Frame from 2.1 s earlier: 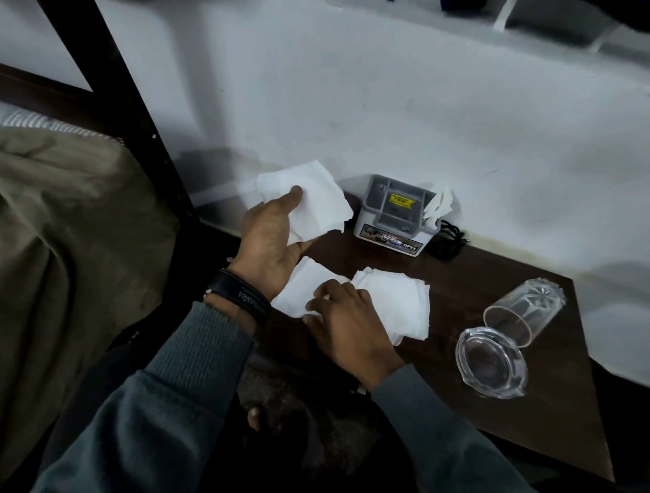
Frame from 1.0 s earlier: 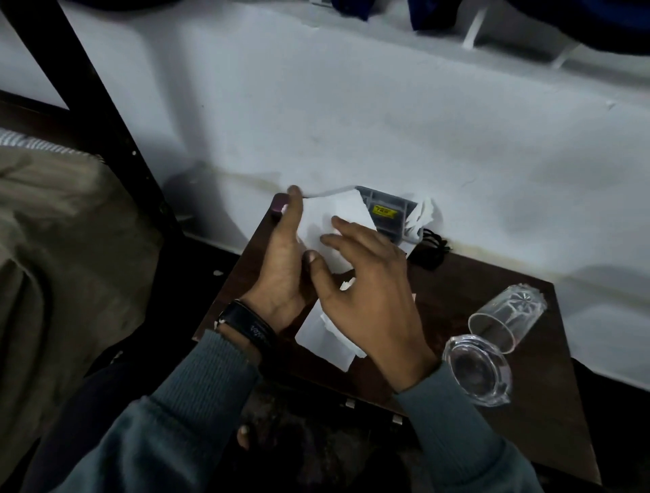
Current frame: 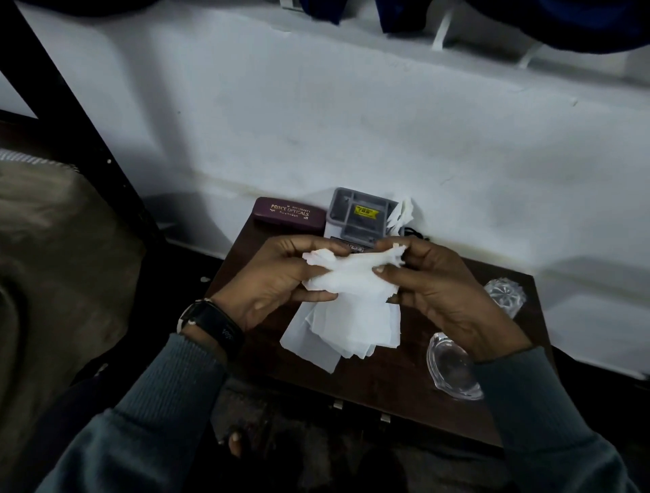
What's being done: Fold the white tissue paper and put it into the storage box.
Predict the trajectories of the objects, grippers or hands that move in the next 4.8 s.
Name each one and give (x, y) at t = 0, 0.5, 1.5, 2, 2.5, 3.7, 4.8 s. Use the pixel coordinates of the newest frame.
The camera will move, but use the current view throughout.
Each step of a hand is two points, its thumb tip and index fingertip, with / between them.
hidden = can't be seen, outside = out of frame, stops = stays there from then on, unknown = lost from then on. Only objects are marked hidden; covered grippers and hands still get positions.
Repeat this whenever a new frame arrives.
white tissue bunch: (353, 272) (355, 275) (386, 182) (370, 193) (373, 198) stops
white tissue bunch: (361, 321) (361, 321) (361, 321) (361, 321) (361, 321) (371, 311) (354, 278)
left hand: (331, 268)/(346, 256) (352, 255)/(347, 250) (321, 236)/(311, 227) (319, 234)/(312, 229) (317, 235)/(312, 229) (335, 243)/(330, 241) (351, 267)/(345, 236)
right hand: (377, 272)/(374, 250) (387, 286)/(381, 271) (402, 164)/(399, 159) (376, 184)/(368, 181) (377, 197)/(380, 158) (372, 294)/(375, 289) (371, 268)/(373, 253)

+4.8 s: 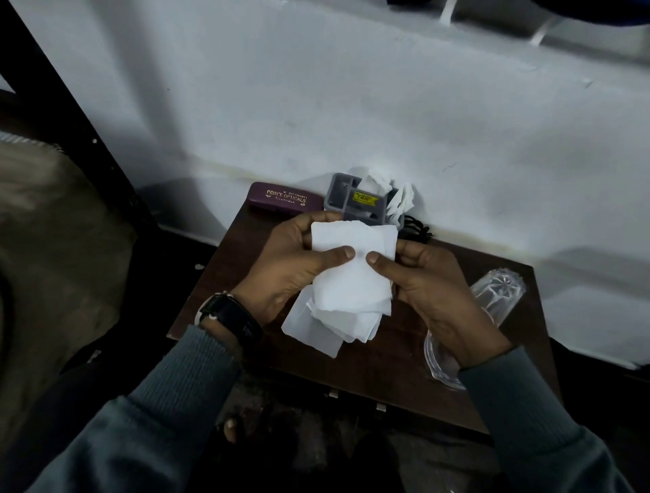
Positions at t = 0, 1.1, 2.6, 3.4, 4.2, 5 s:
white tissue bunch: (352, 266) (341, 243) (348, 179) (339, 186) stops
white tissue bunch: (348, 323) (348, 323) (348, 323) (348, 323) (346, 300) (316, 232)
left hand: (349, 256)/(344, 223) (308, 192)/(330, 213) (302, 208)/(290, 203) (301, 209)/(291, 202) (313, 225)/(309, 223) (315, 226)/(304, 211)
right hand: (369, 257)/(372, 241) (372, 249)/(363, 235) (367, 166)/(374, 148) (356, 170)/(373, 166) (353, 290)/(359, 286) (350, 257)/(350, 262)

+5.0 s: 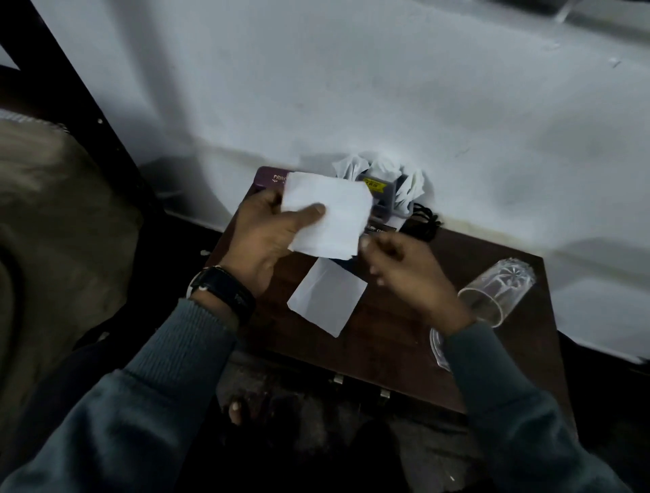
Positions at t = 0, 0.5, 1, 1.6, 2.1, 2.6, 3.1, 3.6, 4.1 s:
white tissue bunch: (327, 215) (314, 215) (326, 222) (333, 224) (356, 227) (355, 238) (359, 238) (385, 219) (382, 185)
thin white tissue sheet: (327, 296) (336, 282) (335, 206) hidden hidden hidden hidden hidden hidden
left hand: (324, 211)/(312, 195) (311, 213)/(303, 195) (316, 223)/(328, 213) (324, 214)/(329, 208) (345, 236)/(343, 209) (316, 198)/(340, 210) (348, 221)/(340, 206) (337, 220)/(326, 203) (322, 203)/(309, 194)
right hand: (358, 243)/(357, 248) (343, 281)/(339, 281) (333, 242)/(332, 238) (359, 220)/(375, 192) (376, 230)/(376, 218) (387, 256)/(377, 232) (385, 242)/(379, 214) (392, 213)/(400, 194) (386, 181)/(375, 155)

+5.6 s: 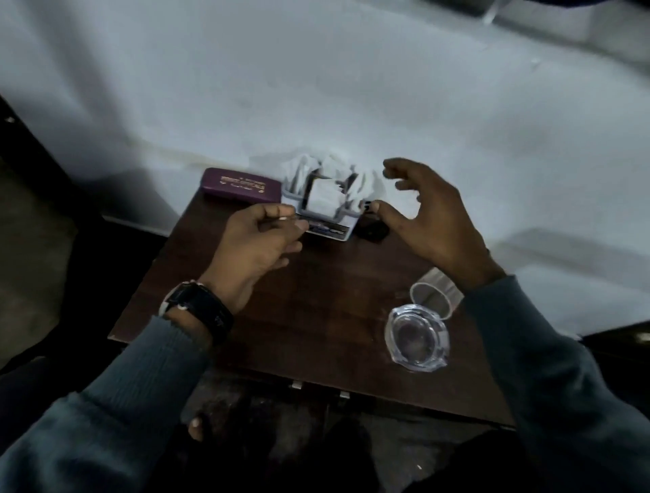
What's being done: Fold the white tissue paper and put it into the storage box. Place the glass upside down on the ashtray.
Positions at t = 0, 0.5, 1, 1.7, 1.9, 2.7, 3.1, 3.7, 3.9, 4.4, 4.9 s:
clear drinking glass: (439, 291) (439, 291) (437, 285) (492, 295) (510, 304) (506, 298) (477, 224) (444, 227) (447, 228) (443, 228) (449, 226)
round glass ashtray: (416, 337) (430, 340) (428, 339) (419, 303) (431, 264) (439, 246) (432, 248) (432, 248) (432, 248) (434, 245) (441, 244)
left hand: (308, 220)/(298, 212) (432, 361)/(408, 294) (426, 389)/(424, 304) (424, 341)/(415, 255) (438, 298)/(426, 225) (438, 272)/(429, 209) (395, 320)/(395, 273) (380, 327)/(387, 275) stops
right hand: (375, 205)/(386, 165) (490, 320)/(471, 273) (457, 294)/(432, 262) (485, 299)/(524, 276) (499, 304)/(547, 290) (498, 299)/(552, 283) (469, 226)/(508, 207) (434, 228)/(468, 211) (435, 229)/(470, 211) (415, 259)/(478, 221) (420, 257)/(486, 219)

